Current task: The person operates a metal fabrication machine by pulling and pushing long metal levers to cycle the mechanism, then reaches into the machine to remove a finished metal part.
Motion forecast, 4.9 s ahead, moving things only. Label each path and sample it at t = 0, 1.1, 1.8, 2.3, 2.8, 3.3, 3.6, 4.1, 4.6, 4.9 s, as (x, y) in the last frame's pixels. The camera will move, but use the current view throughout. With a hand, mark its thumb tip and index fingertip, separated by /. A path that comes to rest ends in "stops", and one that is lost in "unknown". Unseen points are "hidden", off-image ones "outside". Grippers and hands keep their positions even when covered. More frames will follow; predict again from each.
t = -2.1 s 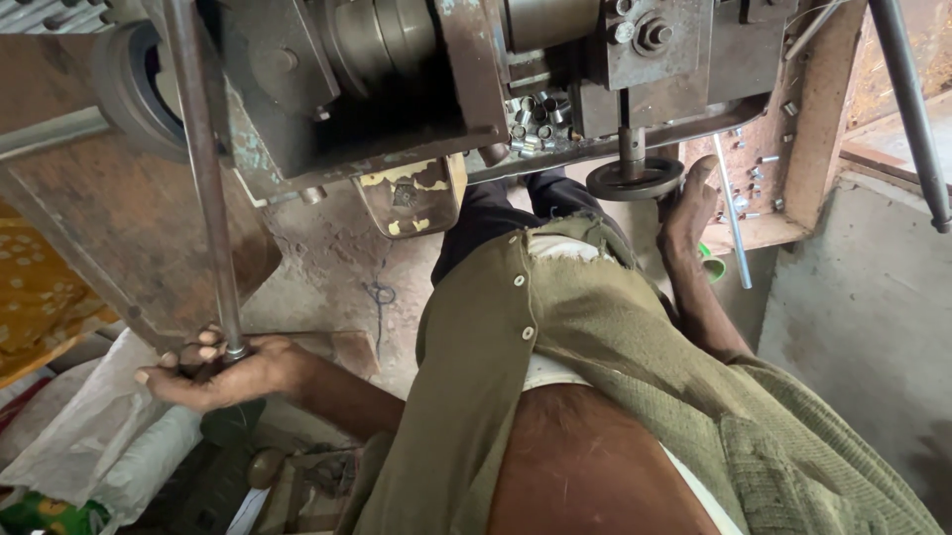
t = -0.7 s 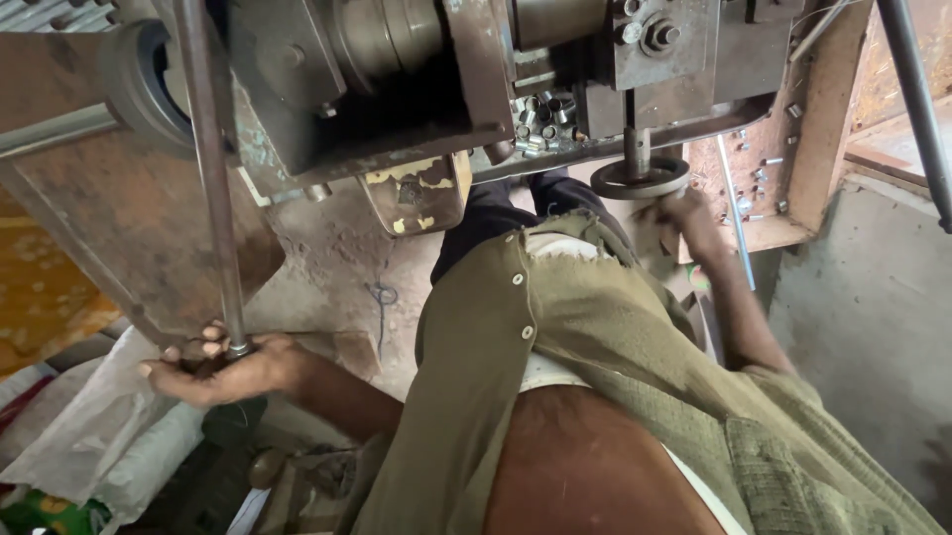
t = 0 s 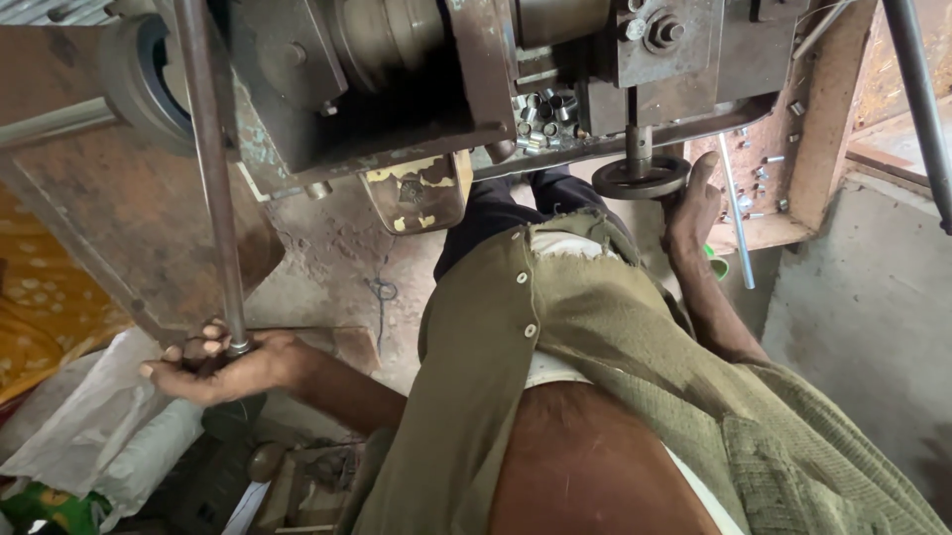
left hand: (148, 375)/(171, 354) (210, 356)/(172, 370) (147, 380)/(170, 355) (151, 381)/(170, 356) (150, 378)/(172, 358) (238, 355)/(166, 369) (171, 361)/(168, 357) (158, 383)/(151, 353) (146, 377)/(170, 357) (146, 382)/(169, 359)
right hand: (715, 156)/(663, 169) (613, 183)/(605, 176) (612, 196)/(611, 190) (717, 159)/(662, 184) (627, 190)/(619, 193) (606, 199)/(600, 196) (610, 186)/(600, 179) (616, 193)/(610, 189) (720, 159)/(664, 190) (709, 154)/(665, 196)

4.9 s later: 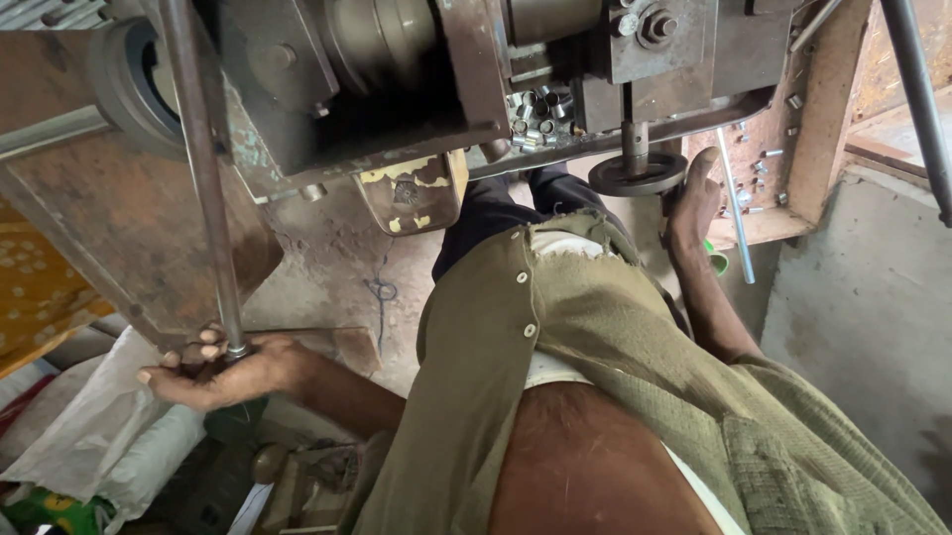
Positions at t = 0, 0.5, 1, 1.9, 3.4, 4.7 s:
right hand: (711, 153)/(667, 195) (659, 201)/(645, 210) (626, 178)/(609, 165) (722, 160)/(662, 185) (606, 199)/(606, 200) (718, 153)/(670, 187)

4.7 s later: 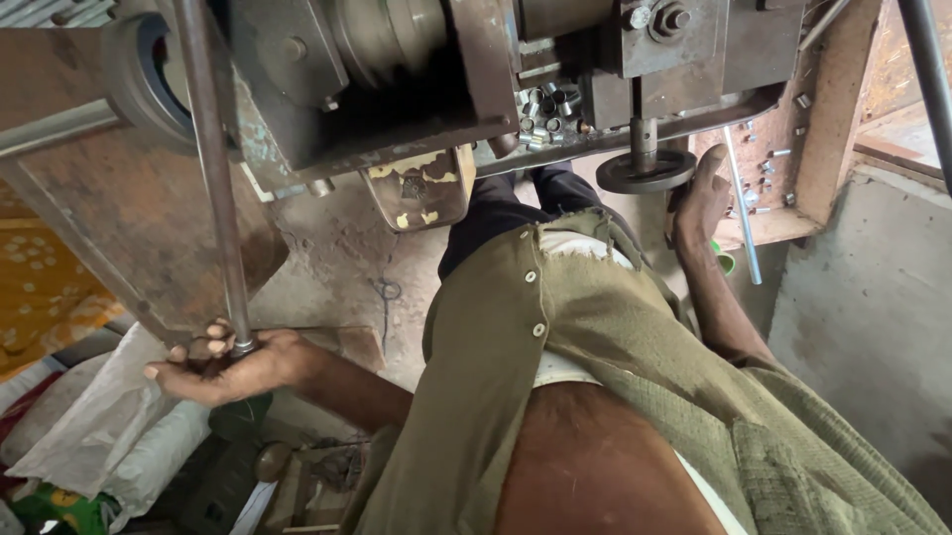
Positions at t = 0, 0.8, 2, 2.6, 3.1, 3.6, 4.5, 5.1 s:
left hand: (156, 377)/(170, 353) (227, 356)/(184, 371) (160, 379)/(169, 351) (155, 377)/(169, 351) (152, 377)/(173, 355) (161, 378)/(171, 356) (149, 377)/(172, 351) (151, 373)/(175, 350)
right hand: (724, 149)/(676, 184) (639, 182)/(622, 176) (653, 185)/(642, 178) (722, 156)/(667, 187) (710, 157)/(671, 192) (664, 203)/(646, 205) (619, 192)/(613, 185) (727, 152)/(677, 191)

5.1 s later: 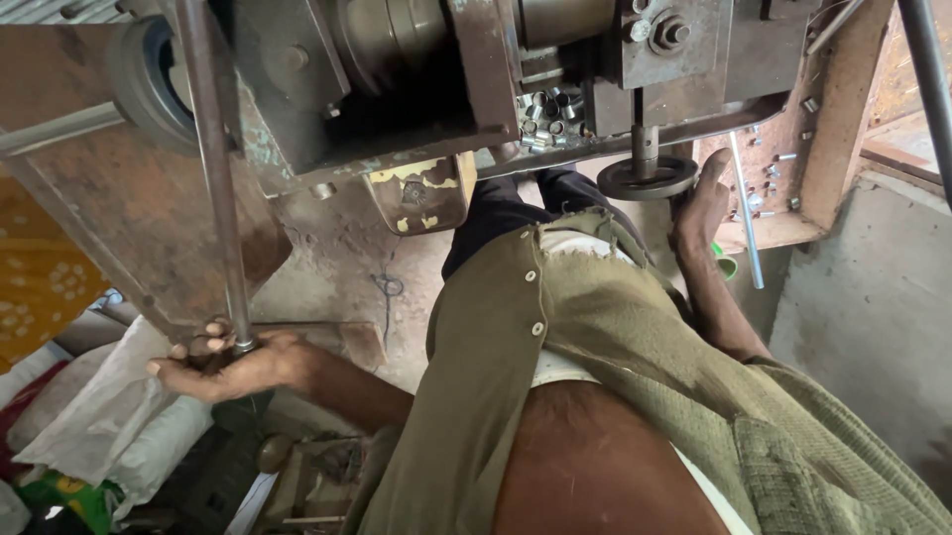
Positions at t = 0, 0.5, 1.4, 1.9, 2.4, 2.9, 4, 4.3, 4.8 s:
right hand: (729, 154)/(679, 193) (604, 197)/(604, 203) (618, 204)/(619, 178) (678, 179)/(647, 188) (727, 153)/(678, 193) (644, 177)/(637, 177) (625, 195)/(619, 193) (720, 159)/(663, 169) (729, 147)/(666, 172)

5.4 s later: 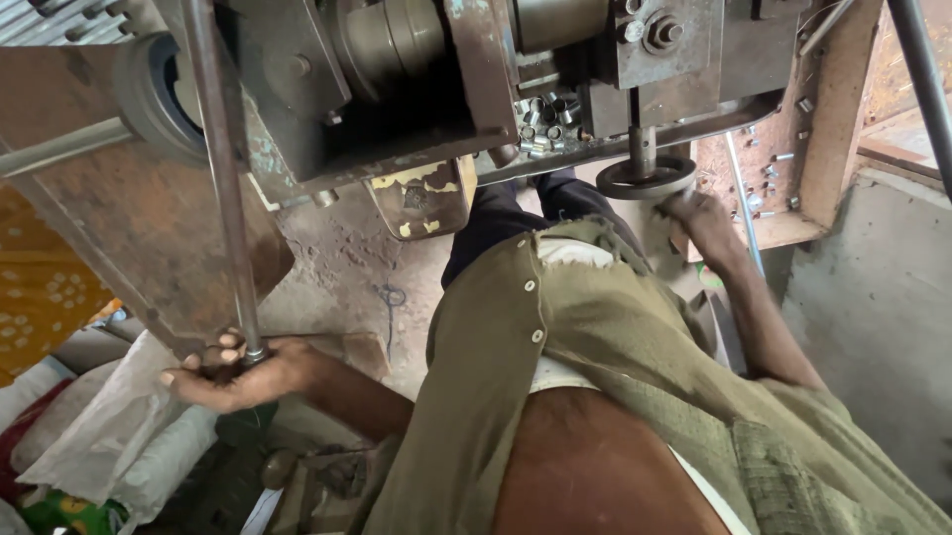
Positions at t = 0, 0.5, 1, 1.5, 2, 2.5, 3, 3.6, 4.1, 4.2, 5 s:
long steel machine lever: (228, 186) (232, 184) (214, 185) (227, 190) (238, 189) (235, 189) (237, 189) (237, 193) (240, 190) (236, 192) (248, 193)
left hand: (176, 388)/(172, 363) (182, 372)/(184, 366) (160, 386)/(191, 369) (168, 393)/(199, 367) (195, 379)/(190, 361) (216, 366)/(171, 375) (198, 380)/(182, 362) (184, 394)/(186, 361) (203, 378)/(185, 363) (191, 384)/(190, 363) (250, 343)/(206, 384)
right hand: (658, 203)/(650, 214) (606, 200)/(602, 190) (623, 192)/(620, 198) (722, 159)/(680, 203) (649, 190)/(635, 206) (627, 212)/(620, 214) (625, 204)/(632, 194) (716, 168)/(670, 174) (732, 157)/(685, 197) (729, 159)/(682, 189) (623, 190)/(612, 184)

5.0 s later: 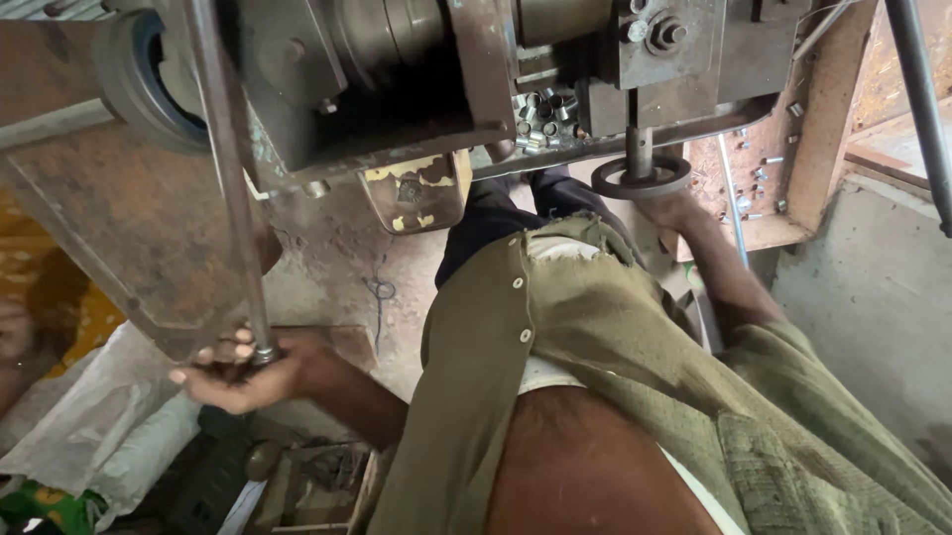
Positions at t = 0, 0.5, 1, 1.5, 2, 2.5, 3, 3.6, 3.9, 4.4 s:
long steel machine lever: (232, 178) (215, 175) (216, 176) (212, 178) (213, 177) (221, 170) (211, 176) stops
left hand: (233, 334)/(186, 377) (150, 378)/(166, 351) (152, 376)/(176, 354) (153, 379)/(174, 358) (173, 378)/(149, 361) (170, 378)/(158, 356) (148, 376)/(175, 357) (146, 374)/(175, 353) (149, 372)/(173, 355) (156, 371)/(165, 346)
right hand: (618, 185)/(606, 179) (654, 193)/(645, 182) (718, 160)/(662, 175) (721, 154)/(677, 196) (654, 184)/(643, 181) (628, 181)/(612, 178) (603, 194)/(603, 184) (724, 158)/(671, 196) (709, 162)/(668, 191) (665, 202)/(648, 202)

